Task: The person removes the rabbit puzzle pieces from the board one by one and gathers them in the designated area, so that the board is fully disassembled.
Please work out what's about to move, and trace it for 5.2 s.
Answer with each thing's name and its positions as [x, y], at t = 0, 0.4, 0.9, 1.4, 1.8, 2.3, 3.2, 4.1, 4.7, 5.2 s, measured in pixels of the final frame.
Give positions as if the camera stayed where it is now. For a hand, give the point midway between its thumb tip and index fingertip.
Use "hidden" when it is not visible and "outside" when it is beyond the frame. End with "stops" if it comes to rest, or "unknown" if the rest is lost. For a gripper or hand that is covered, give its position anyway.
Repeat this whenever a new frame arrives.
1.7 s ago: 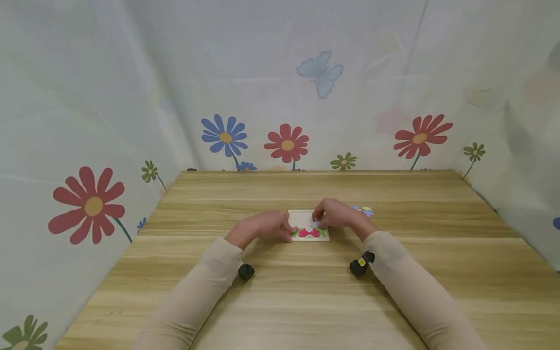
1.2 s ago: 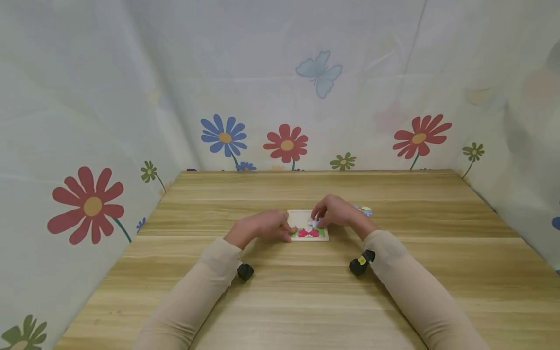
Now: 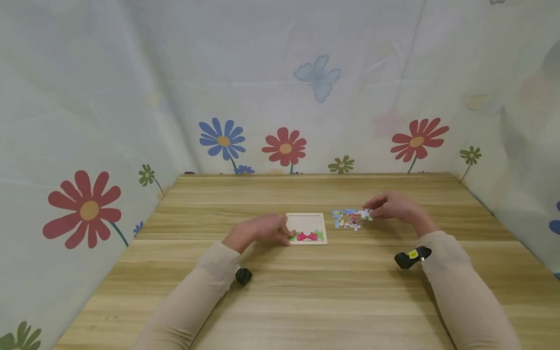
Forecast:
white and blue puzzle piece: [366, 214] [369, 219] [368, 224] stops
green corner puzzle piece: [292, 237] [292, 237] [292, 237] [292, 237] [292, 237] [292, 237] [293, 235] [305, 222] [336, 231] [342, 236]
right hand: [357, 210] [362, 216] [361, 221] [355, 215] [313, 223] [292, 234] [292, 234] [300, 217] [328, 225] [336, 232]

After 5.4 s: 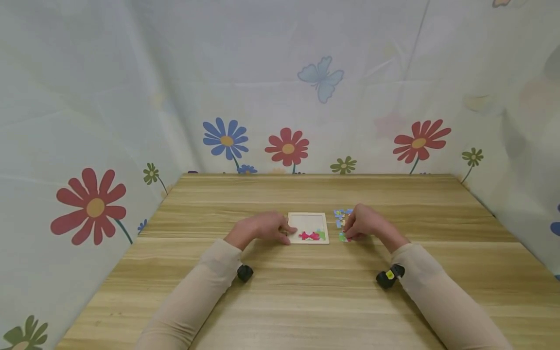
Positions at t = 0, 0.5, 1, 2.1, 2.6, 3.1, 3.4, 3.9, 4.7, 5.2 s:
bright pink puzzle piece: [308, 236] [308, 236] [306, 235] [306, 235] [334, 224] [360, 230] [358, 235] [358, 237] hidden hidden
right hand: [339, 233] [322, 229] [301, 234] [301, 231] [328, 221] [354, 226] [354, 231] [354, 232] [314, 229] [312, 232]

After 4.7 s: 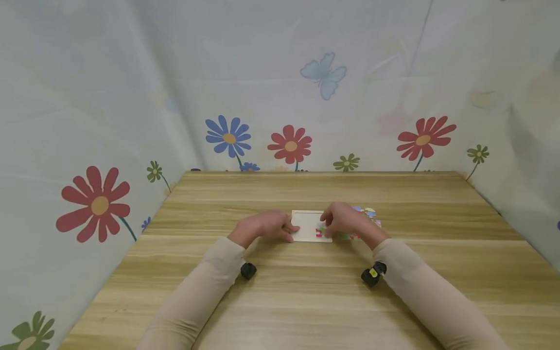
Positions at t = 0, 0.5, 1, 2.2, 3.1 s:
green and pink corner puzzle piece: [322, 231] [322, 232] [322, 232] [381, 228] [379, 236]
right hand: [317, 227] [314, 230] [314, 230] [371, 223] [369, 232]

